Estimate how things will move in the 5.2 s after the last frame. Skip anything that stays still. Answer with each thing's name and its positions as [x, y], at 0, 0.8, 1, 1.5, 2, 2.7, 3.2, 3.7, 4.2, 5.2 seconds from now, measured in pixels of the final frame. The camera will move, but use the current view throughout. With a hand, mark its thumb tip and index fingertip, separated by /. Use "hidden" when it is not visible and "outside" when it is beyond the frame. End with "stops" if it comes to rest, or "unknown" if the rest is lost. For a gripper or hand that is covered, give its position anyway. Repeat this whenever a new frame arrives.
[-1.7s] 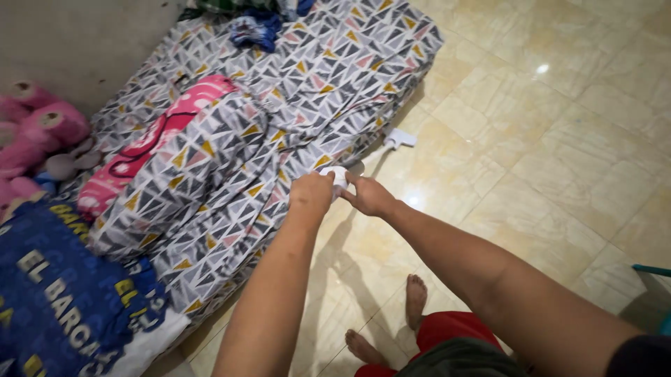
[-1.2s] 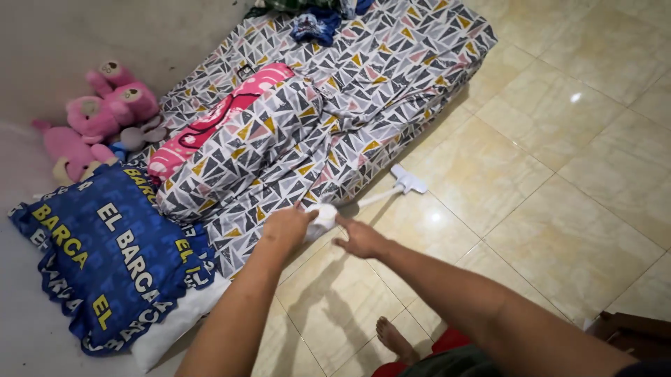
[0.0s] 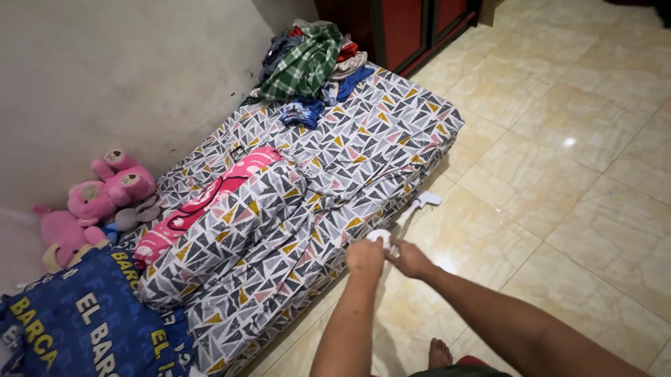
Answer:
white stick vacuum cleaner: [394, 230] [299, 314] [289, 326] [356, 261] [419, 193] [384, 253] [300, 331] [346, 294] [419, 233] [308, 355]
left hand: [378, 252]/[376, 246] [261, 337]/[263, 327] [251, 347]/[255, 336] [332, 286]/[335, 275] [403, 224]/[404, 206] [360, 280]/[367, 269] [260, 340]/[267, 328] [324, 331]/[327, 308] [409, 263]/[408, 243] outside/[273, 372]
right hand: [382, 253]/[389, 241] [264, 339]/[286, 320] [256, 347]/[276, 330] [339, 285]/[349, 276] [413, 213]/[417, 206] [371, 278]/[379, 272] [274, 358]/[289, 332] [330, 333]/[348, 302] [412, 258]/[417, 244] outside/[299, 363]

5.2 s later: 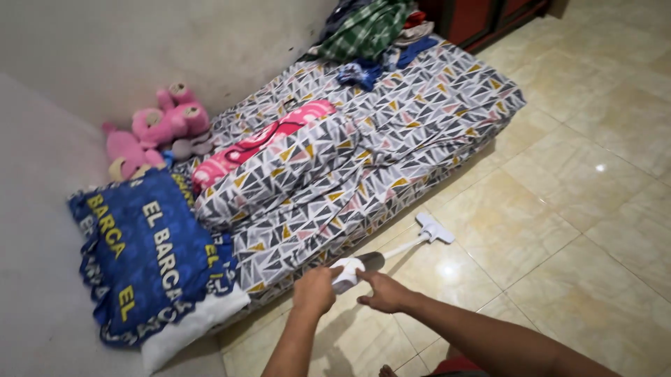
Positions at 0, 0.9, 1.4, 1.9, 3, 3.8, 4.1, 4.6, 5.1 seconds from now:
white stick vacuum cleaner: [372, 260] [402, 189] [369, 233] [353, 239] [366, 251] [401, 229] [452, 180] [481, 174] [413, 231]
left hand: [325, 288]/[343, 267] [397, 215]/[395, 212] [354, 272]/[354, 259] [327, 289]/[334, 266] [337, 300]/[344, 281] [373, 265]/[378, 251] [436, 209]/[436, 200] [460, 205]/[460, 195] [392, 252]/[389, 244]
right hand: [360, 302]/[359, 271] [403, 215]/[398, 199] [361, 262]/[362, 245] [344, 276]/[348, 254] [352, 288]/[361, 267] [385, 257]/[396, 240] [443, 203]/[449, 193] [467, 199]/[475, 189] [394, 250]/[406, 238]

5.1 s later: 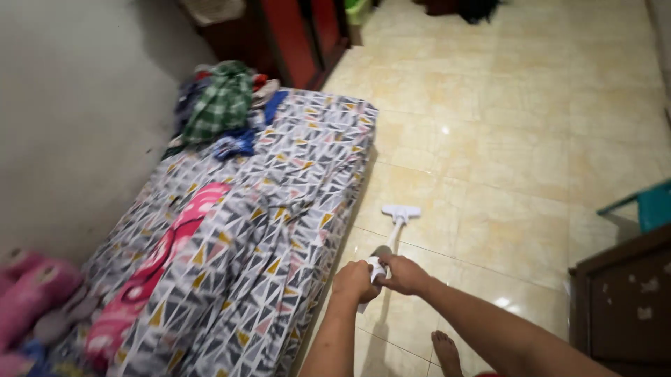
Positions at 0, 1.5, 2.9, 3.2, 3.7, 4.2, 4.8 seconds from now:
white stick vacuum cleaner: [383, 253] [395, 196] [364, 273] [376, 219] [398, 182] [411, 205] [413, 309]
left hand: [378, 284]/[371, 278] [393, 217]/[384, 206] [354, 297]/[343, 288] [372, 246]/[366, 240] [408, 205]/[399, 197] [408, 233]/[406, 227] [389, 336]/[384, 319]
right hand: [377, 280]/[380, 263] [393, 214]/[393, 206] [359, 295]/[360, 281] [376, 242]/[378, 234] [409, 202]/[407, 192] [412, 229]/[411, 215] [395, 327]/[405, 305]

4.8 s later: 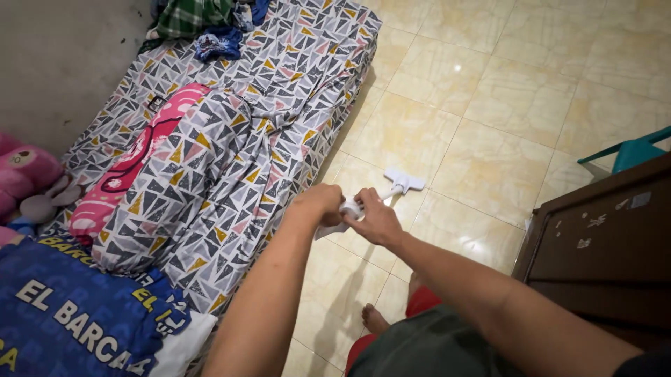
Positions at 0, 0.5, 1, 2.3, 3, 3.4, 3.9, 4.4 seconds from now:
white stick vacuum cleaner: [365, 204] [415, 168] [444, 119] [363, 204] [451, 135] [459, 126] [388, 187] [349, 213]
left hand: [337, 222]/[336, 210] [391, 183]/[392, 175] [435, 140]/[432, 136] [334, 230]/[346, 209] [436, 164]/[438, 146] [447, 161]/[449, 142] [360, 219]/[369, 201] [311, 240]/[321, 222]
right hand: [345, 217]/[359, 202] [399, 179]/[406, 164] [435, 146]/[437, 133] [346, 237]/[354, 216] [446, 165]/[446, 152] [454, 159]/[455, 144] [377, 217]/[376, 200] [336, 251]/[335, 219]

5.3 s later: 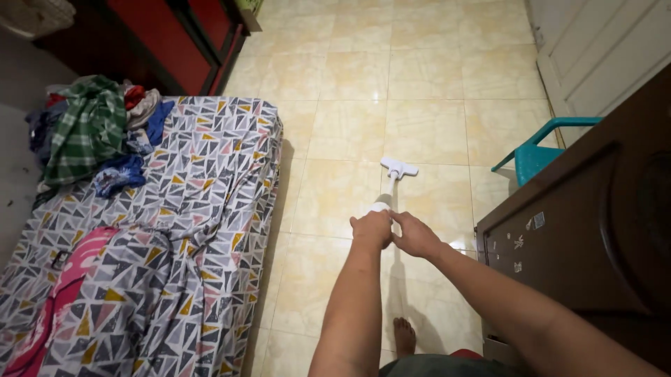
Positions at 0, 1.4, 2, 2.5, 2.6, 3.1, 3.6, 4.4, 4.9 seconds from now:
white stick vacuum cleaner: [385, 200] [295, 347] [401, 236] [383, 250] [366, 261] [259, 346] [326, 302] [408, 304] [359, 376]
left hand: [387, 234]/[386, 223] outside/[264, 355] [386, 273]/[388, 252] [365, 284]/[363, 263] [339, 293]/[343, 274] outside/[215, 356] [292, 332]/[307, 316] [390, 347]/[394, 329] outside
right hand: [389, 237]/[388, 212] outside/[278, 345] [386, 274]/[392, 241] [367, 286]/[370, 255] [347, 295]/[351, 264] outside/[237, 356] [307, 343]/[315, 306] [390, 347]/[399, 311] outside/[344, 373]

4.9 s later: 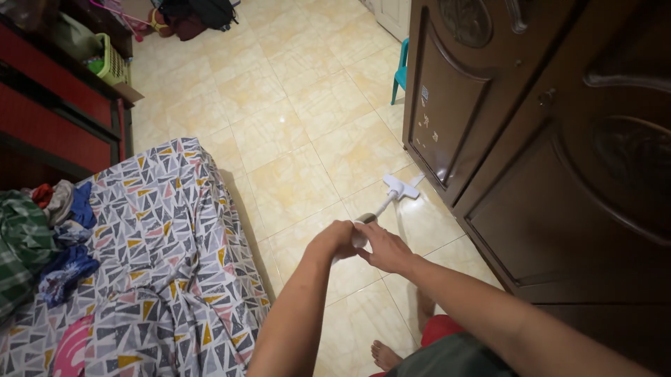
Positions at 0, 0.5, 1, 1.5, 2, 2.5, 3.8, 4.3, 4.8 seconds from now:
white stick vacuum cleaner: [368, 219] [385, 188] [389, 162] [366, 222] [363, 219] [390, 174] [333, 273] [378, 203] [365, 222]
left hand: [355, 250]/[356, 242] [378, 222]/[382, 215] [383, 194]/[387, 188] [342, 258]/[349, 247] [348, 253]/[353, 244] [382, 207]/[384, 201] [302, 298]/[309, 282] [356, 230]/[363, 217] [335, 250]/[339, 231]
right hand: [360, 251]/[357, 224] [385, 218]/[378, 196] [389, 193]/[385, 172] [352, 252]/[351, 233] [354, 248]/[353, 230] [385, 205]/[384, 187] [308, 297]/[313, 273] [364, 228]/[370, 210] [353, 250]/[357, 231]

